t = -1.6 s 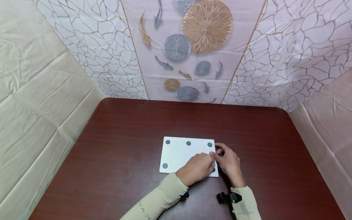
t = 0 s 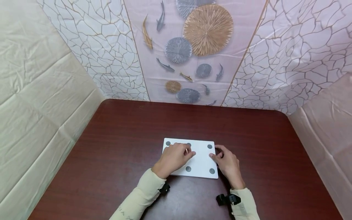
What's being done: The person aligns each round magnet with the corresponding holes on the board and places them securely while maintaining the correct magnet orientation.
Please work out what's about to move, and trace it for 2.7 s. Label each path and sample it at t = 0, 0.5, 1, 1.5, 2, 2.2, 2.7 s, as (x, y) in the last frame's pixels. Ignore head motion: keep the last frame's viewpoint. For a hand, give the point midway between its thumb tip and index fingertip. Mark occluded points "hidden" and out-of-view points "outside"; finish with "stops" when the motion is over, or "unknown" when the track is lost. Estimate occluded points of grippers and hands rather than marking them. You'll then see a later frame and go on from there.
left hand: (196, 154) (179, 147) (169, 147) (169, 149) (169, 146) (169, 144) unknown

